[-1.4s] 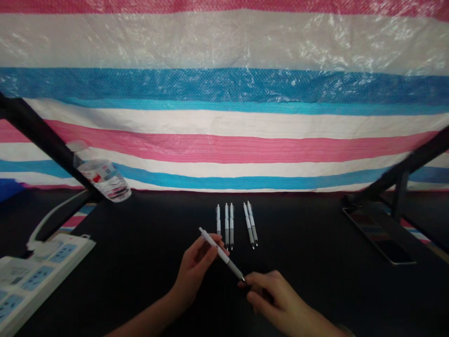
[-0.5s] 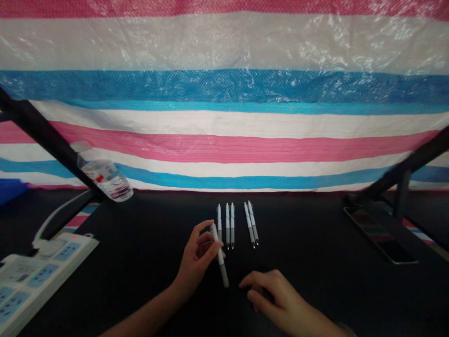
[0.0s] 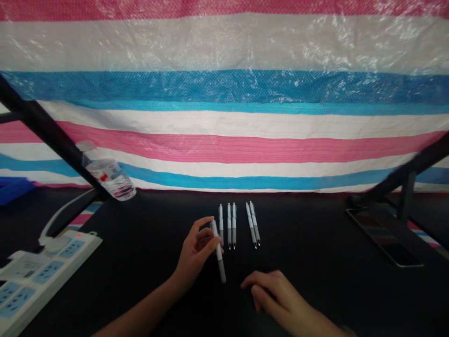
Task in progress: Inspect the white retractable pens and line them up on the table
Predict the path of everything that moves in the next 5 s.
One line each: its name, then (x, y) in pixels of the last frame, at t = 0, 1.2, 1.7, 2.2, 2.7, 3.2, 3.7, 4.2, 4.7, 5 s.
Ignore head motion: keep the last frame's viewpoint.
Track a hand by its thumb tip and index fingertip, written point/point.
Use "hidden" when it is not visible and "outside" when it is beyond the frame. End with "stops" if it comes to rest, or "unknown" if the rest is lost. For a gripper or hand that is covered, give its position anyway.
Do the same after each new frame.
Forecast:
white retractable pen with gray grip: (218, 250) (219, 221) (222, 224) stops
white retractable pen with gray grip: (251, 225) (251, 225) (251, 225) (252, 225) (257, 238) (258, 262) (243, 273) (238, 270) (236, 266) (235, 266)
left hand: (220, 238)/(213, 220) (217, 239)/(227, 233) (223, 250)/(233, 243) (244, 311)/(263, 314) (240, 299)/(253, 299) (234, 280)/(233, 245) (232, 279)/(234, 274) (232, 269)/(229, 274) (222, 266)/(224, 271) (221, 266)/(223, 269)
right hand: (249, 287)/(241, 292) (250, 283)/(242, 290) (265, 262)/(251, 251) (253, 260)/(247, 255) (271, 265)/(258, 262) (290, 247)/(292, 247) (265, 257)/(264, 260) (258, 266)/(252, 274) (260, 265)/(261, 278) (260, 264)/(262, 279)

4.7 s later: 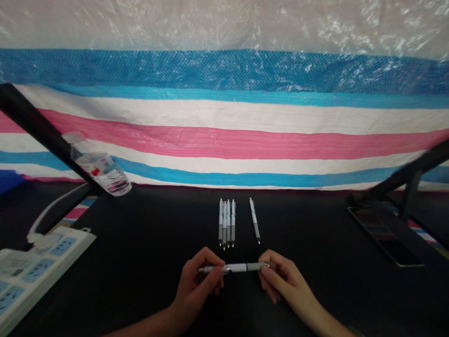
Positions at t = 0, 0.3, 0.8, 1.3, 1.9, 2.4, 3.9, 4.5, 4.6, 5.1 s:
white retractable pen with gray grip: (234, 268) (234, 267) (235, 267) (236, 261) (235, 259) (234, 265) (235, 268) (223, 252) (219, 253) (219, 253)
left hand: (220, 267)/(222, 271) (219, 267)/(221, 269) (218, 267)/(220, 269) (214, 261)/(217, 265) (212, 258)/(214, 262) (226, 265)/(220, 267) (227, 267)/(222, 266) (219, 245)/(221, 231) (218, 241)/(211, 215) (220, 241)/(213, 220)
right hand: (260, 266)/(260, 278) (260, 265)/(262, 279) (264, 256)/(266, 285) (270, 257)/(270, 260) (279, 253)/(280, 256) (263, 268)/(258, 280) (260, 269)/(265, 294) (249, 283)/(242, 286) (250, 282)/(241, 280) (252, 275)/(242, 281)

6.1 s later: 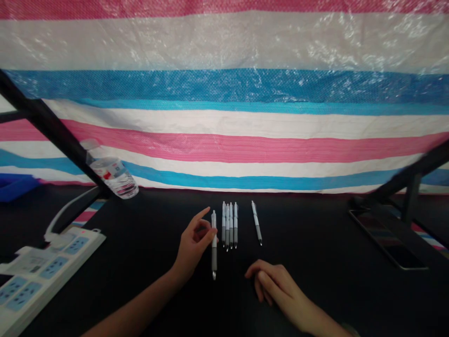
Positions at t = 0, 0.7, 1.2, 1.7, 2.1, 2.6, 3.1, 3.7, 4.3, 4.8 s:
white retractable pen with gray grip: (214, 244) (218, 224) (209, 223) stops
white retractable pen with gray grip: (257, 223) (257, 223) (257, 233) (243, 263) (242, 265) (241, 262) (240, 261) (238, 259) (238, 254) (239, 255)
left hand: (216, 229)/(208, 209) (217, 236)/(222, 224) (231, 268)/(242, 262) (233, 264)/(232, 255) (231, 265)/(226, 269) (229, 259)/(225, 264) (228, 261)/(225, 265) (224, 259)/(223, 263) (215, 253)/(215, 260) (215, 254)/(215, 259)
right hand: (256, 272)/(246, 280) (261, 259)/(254, 240) (273, 247)/(270, 247) (269, 252)/(268, 259) (262, 262)/(257, 272) (265, 256)/(260, 278) (265, 257)/(266, 272) (267, 252)/(266, 267) (280, 249)/(282, 252) (284, 249)/(285, 250)

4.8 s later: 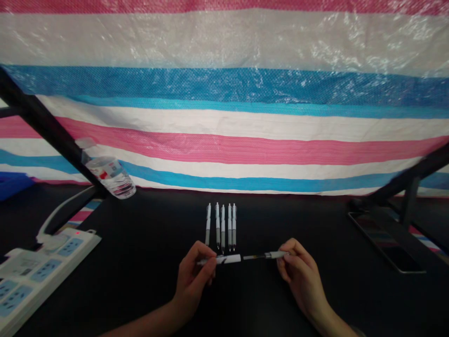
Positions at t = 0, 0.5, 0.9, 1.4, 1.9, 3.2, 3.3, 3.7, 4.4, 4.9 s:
white retractable pen with gray grip: (238, 258) (239, 264) (238, 263) (238, 268) (237, 264) (228, 262) (225, 259) (224, 264) stops
left hand: (213, 257)/(213, 263) (222, 260)/(219, 265) (222, 259)/(219, 264) (224, 265)/(222, 267) (223, 260)/(221, 266) (223, 254)/(226, 251) (220, 251)/(222, 237) (223, 251)/(214, 232) (223, 250)/(216, 228) (225, 250)/(217, 229)
right hand: (283, 252)/(284, 253) (268, 265)/(267, 266) (263, 266)/(258, 264) (264, 262)/(262, 288) (262, 264)/(258, 266) (248, 290)/(247, 293) (249, 289)/(245, 289) (249, 287)/(243, 285) stops

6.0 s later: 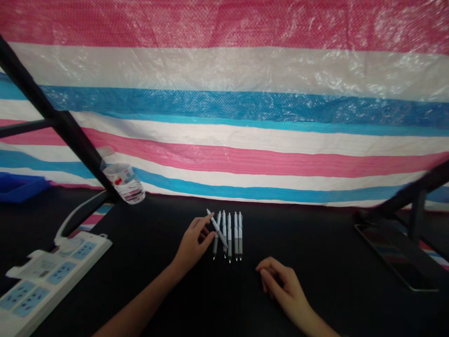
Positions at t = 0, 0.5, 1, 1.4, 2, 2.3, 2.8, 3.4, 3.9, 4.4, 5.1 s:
white retractable pen with gray grip: (224, 234) (224, 234) (224, 234) (229, 234) (230, 233) (231, 233) (231, 232) (232, 233) (232, 233) (236, 236) (254, 237)
white retractable pen with gray grip: (216, 237) (214, 240) (218, 240) (223, 240) (227, 235) (228, 236) (228, 235) (228, 235) (228, 235) (232, 236) (250, 238)
white retractable pen with gray grip: (217, 229) (213, 230) (215, 236) (220, 239) (223, 233) (223, 232) (223, 232) (224, 232) (224, 233) (228, 234) (246, 236)
white retractable pen with gray grip: (229, 237) (229, 237) (229, 237) (229, 237) (235, 237) (235, 237) (236, 235) (236, 235) (236, 236) (240, 238) (259, 240)
white retractable pen with gray grip: (236, 235) (236, 235) (236, 235) (236, 235) (239, 235) (239, 235) (239, 233) (239, 234) (239, 235) (244, 238) (263, 239)
white retractable pen with gray grip: (241, 235) (241, 235) (241, 235) (241, 235) (243, 235) (243, 236) (243, 233) (243, 234) (243, 235) (248, 239) (266, 239)
left hand: (212, 232)/(215, 215) (205, 239)/(217, 240) (204, 247)/(219, 242) (224, 276)/(232, 245) (230, 262)/(235, 249) (237, 268)/(235, 244) (238, 265)/(238, 241) (237, 263)/(237, 244) (237, 264)/(236, 246) (239, 266)/(241, 250) (257, 268)/(264, 255)
right hand: (261, 268)/(256, 274) (254, 250)/(252, 255) (251, 219)/(247, 222) (256, 222)/(252, 218) (249, 234)/(240, 213) (248, 233)/(240, 212) (248, 233)/(240, 212) (249, 235)/(241, 211) (249, 236)/(241, 211) (255, 231)/(246, 213) (264, 227)/(267, 234)

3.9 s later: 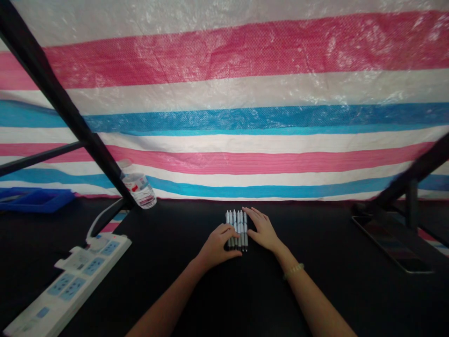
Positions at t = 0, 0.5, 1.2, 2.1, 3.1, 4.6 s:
white retractable pen with gray grip: (235, 229) (239, 231) (256, 232) (255, 228) stops
white retractable pen with gray grip: (232, 230) (235, 231) (252, 233) stops
white retractable pen with gray grip: (228, 229) (232, 230) (248, 231) (246, 234) (240, 239) (235, 244)
white retractable pen with gray grip: (239, 231) (243, 233) (260, 234) (259, 229) stops
white retractable pen with gray grip: (242, 230) (246, 233) (264, 232) (263, 228) stops
white retractable pen with gray grip: (246, 230) (250, 233) (267, 233) (266, 228) stops
left hand: (241, 256)/(240, 240) (243, 257)/(244, 243) (259, 258)/(265, 246) (246, 233)/(252, 235) (231, 224)/(229, 216) (236, 226)/(237, 224)
right hand: (252, 232)/(243, 210) (256, 227)/(248, 211) (265, 223)/(268, 229) (274, 209)/(273, 218) (238, 246)/(239, 255) (238, 256)/(232, 265)

